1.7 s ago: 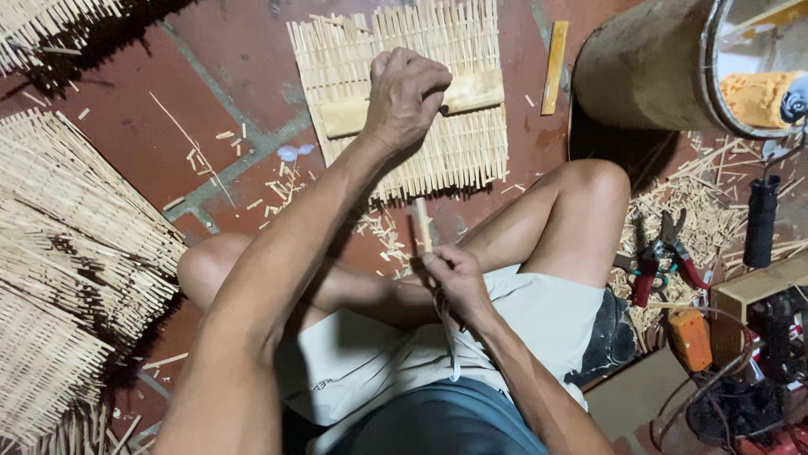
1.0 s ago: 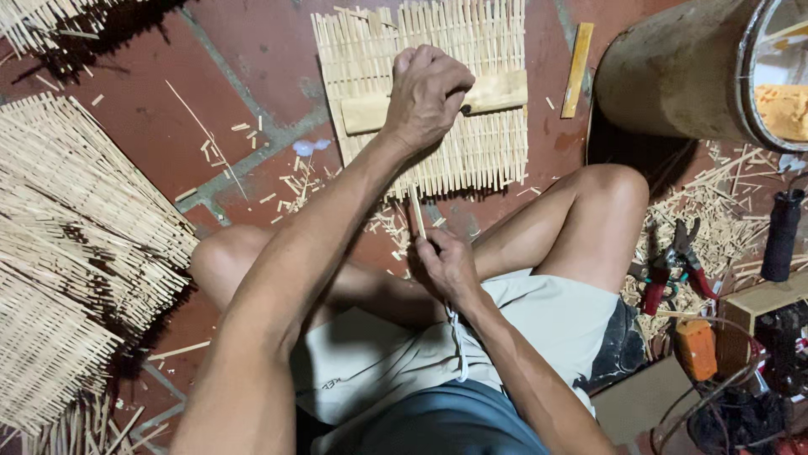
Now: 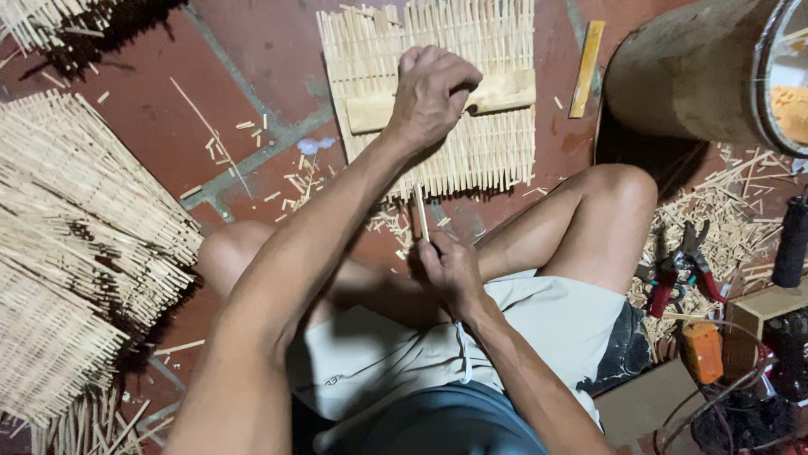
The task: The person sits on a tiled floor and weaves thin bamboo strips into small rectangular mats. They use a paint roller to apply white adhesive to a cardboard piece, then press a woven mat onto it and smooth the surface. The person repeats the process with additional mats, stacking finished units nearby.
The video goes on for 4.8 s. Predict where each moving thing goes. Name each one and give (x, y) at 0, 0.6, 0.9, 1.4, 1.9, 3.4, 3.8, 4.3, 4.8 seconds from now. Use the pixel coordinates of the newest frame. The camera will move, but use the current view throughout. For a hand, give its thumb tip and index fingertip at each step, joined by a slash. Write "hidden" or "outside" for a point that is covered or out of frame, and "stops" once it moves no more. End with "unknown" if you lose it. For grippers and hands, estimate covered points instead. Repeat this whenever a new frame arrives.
flat wooden block: (442, 102) (442, 99) (442, 99) (442, 99) (442, 99) (438, 116) (421, 129) (439, 150) (445, 160)
thin bamboo stick: (422, 216) (396, 215) (397, 218) (387, 213) (424, 221) (552, 134) (554, 108) stops
left hand: (467, 85)/(477, 81) (461, 64)/(468, 56) (465, 60)/(469, 58) (467, 61)/(471, 59) (465, 65)/(470, 62) (470, 125)/(473, 98) (454, 140)/(457, 117) (471, 164)/(472, 147) (436, 149)/(441, 140)
right hand: (422, 243)/(421, 239) (401, 243)/(408, 247) (401, 246)/(406, 248) (396, 242)/(400, 241) (428, 249)/(434, 253) (548, 139)/(566, 110) (552, 136)/(555, 127) (561, 136)/(566, 120) (474, 167)/(465, 152)

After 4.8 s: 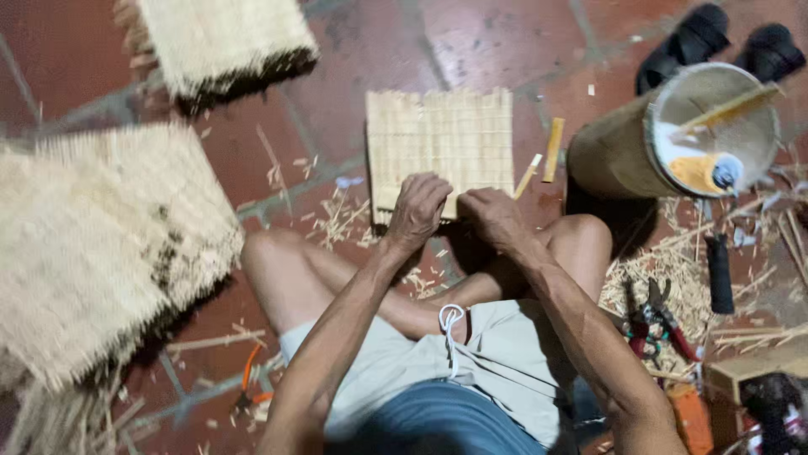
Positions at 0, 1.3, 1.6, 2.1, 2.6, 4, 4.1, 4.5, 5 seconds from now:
woven bamboo mat: (439, 154) (439, 154) (439, 154) (439, 154) (439, 154) (431, 165) (428, 163) (293, 75) outside
flat wooden block: (444, 202) (444, 153) (446, 126) (450, 124) (554, 113) (546, 138) stops
left hand: (438, 193)/(443, 187) (385, 193)/(377, 179) (384, 195)/(377, 180) (380, 196)/(375, 182) (375, 195)/(369, 179) (364, 178)/(362, 171) (358, 174)/(357, 168) (226, 108)/(225, 101) (148, 41)/(150, 30)
right hand: (467, 213)/(460, 200) (449, 168)/(438, 149) (448, 148)/(444, 130) (452, 137)/(450, 124) (546, 134)/(551, 125) (504, 176)/(505, 172) (499, 171)/(498, 167) (378, 60)/(378, 60) outside

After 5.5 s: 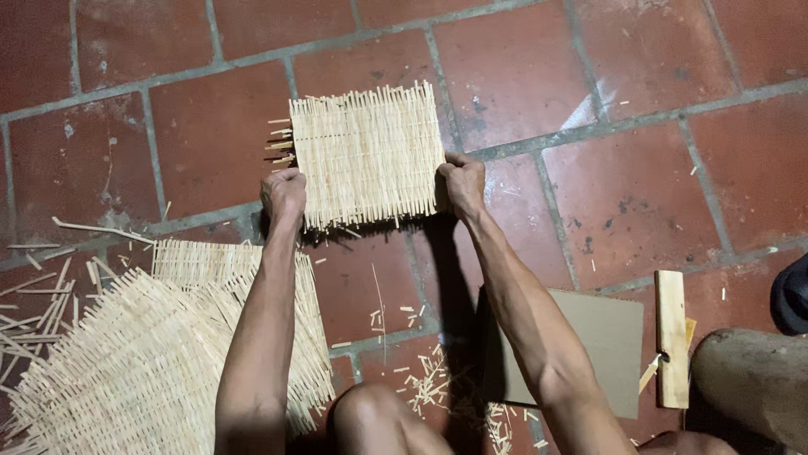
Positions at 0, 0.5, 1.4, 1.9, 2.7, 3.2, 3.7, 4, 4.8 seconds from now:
left hand: (304, 170)/(302, 164) (305, 170)/(310, 167) (344, 281)/(346, 276) outside outside (434, 443)/outside stops
right hand: (439, 161)/(433, 145) (439, 167)/(432, 143) (576, 386)/(568, 382) outside outside outside outside outside outside

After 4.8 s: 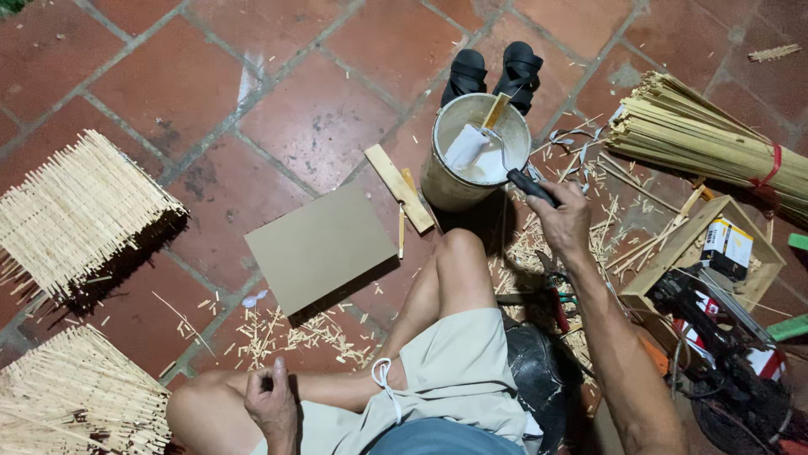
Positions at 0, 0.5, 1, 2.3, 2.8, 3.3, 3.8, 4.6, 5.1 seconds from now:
paint roller with black handle: (499, 161) (497, 156) (442, 153) (326, 214) (327, 215) (364, 193) (314, 214) (399, 208) (341, 250)
left hand: (278, 361)/(280, 378) (278, 363)/(280, 377) (284, 353)/(287, 367) (290, 329)/(289, 343) stops
right hand: (531, 200)/(539, 185) (536, 194)/(536, 186) (503, 186)/(499, 176) (355, 202)/(361, 189) (353, 205)/(359, 191) (394, 192)/(407, 184) (340, 212)/(351, 203) (426, 209)/(444, 194) (369, 236)/(375, 224)

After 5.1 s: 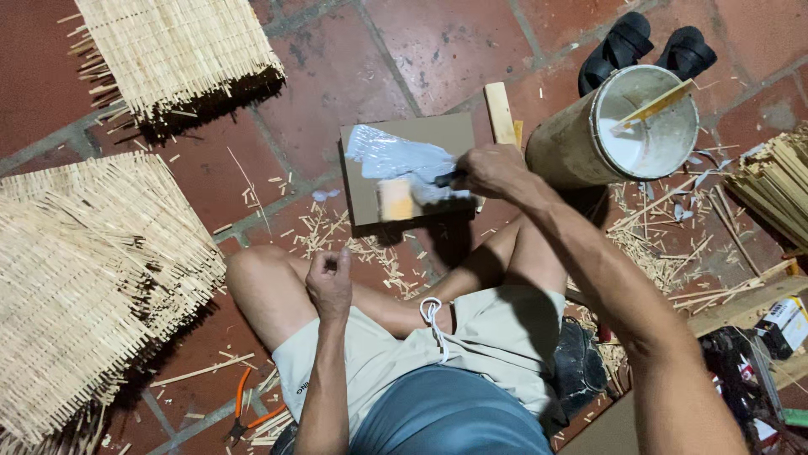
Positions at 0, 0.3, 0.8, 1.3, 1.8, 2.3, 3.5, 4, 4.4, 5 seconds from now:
paint roller with black handle: (422, 187) (498, 179) (378, 201) (508, 177) (379, 172) (494, 140) (432, 113) (412, 113) (496, 92) (493, 223)
right hand: (459, 185)/(467, 175) (531, 186)/(556, 177) (416, 196)/(422, 184) (537, 182)/(563, 172) (416, 171)/(427, 160) (540, 141)/(542, 127) (466, 112)/(479, 99) (445, 106)/(458, 90) (538, 104)/(549, 97) (504, 260)/(509, 252)

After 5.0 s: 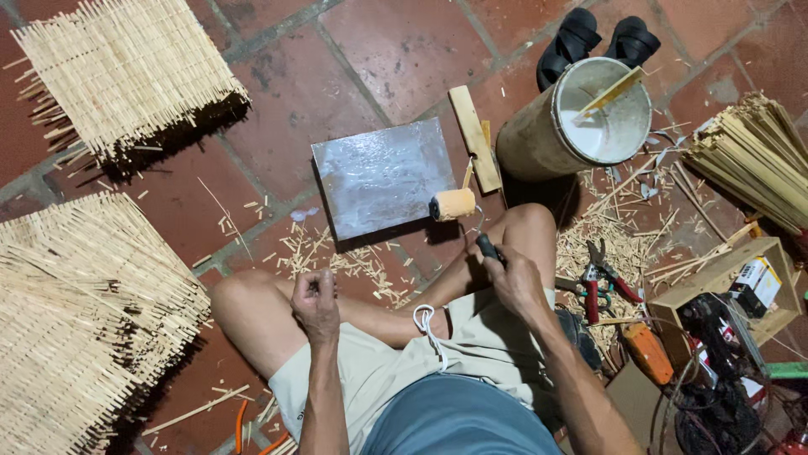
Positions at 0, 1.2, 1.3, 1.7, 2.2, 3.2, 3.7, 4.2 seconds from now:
paint roller with black handle: (472, 221) (338, 156) (345, 178) (369, 230) (351, 135) (423, 151) (369, 205) (483, 175)
right hand: (487, 255)/(491, 247) (363, 196)/(361, 179) (366, 212)/(363, 193) (395, 266)/(392, 243) (388, 141)/(385, 128) (442, 144)/(462, 129) (403, 195)/(408, 181) (514, 169)/(529, 163)

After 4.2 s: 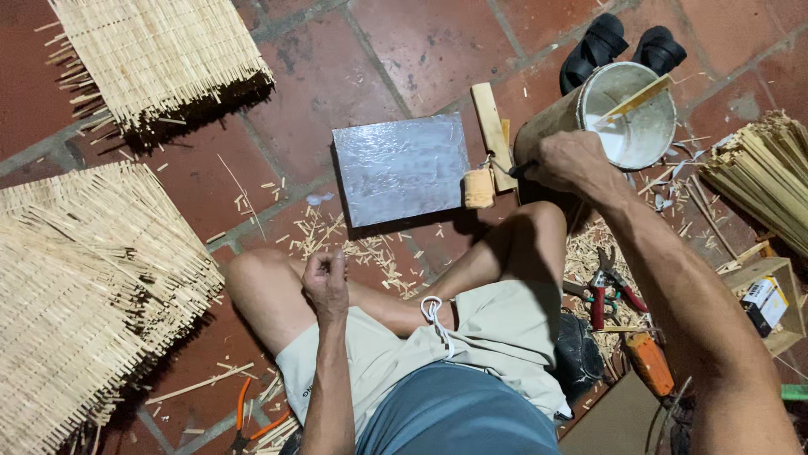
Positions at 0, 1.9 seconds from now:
left hand: (339, 253)/(339, 261) outside

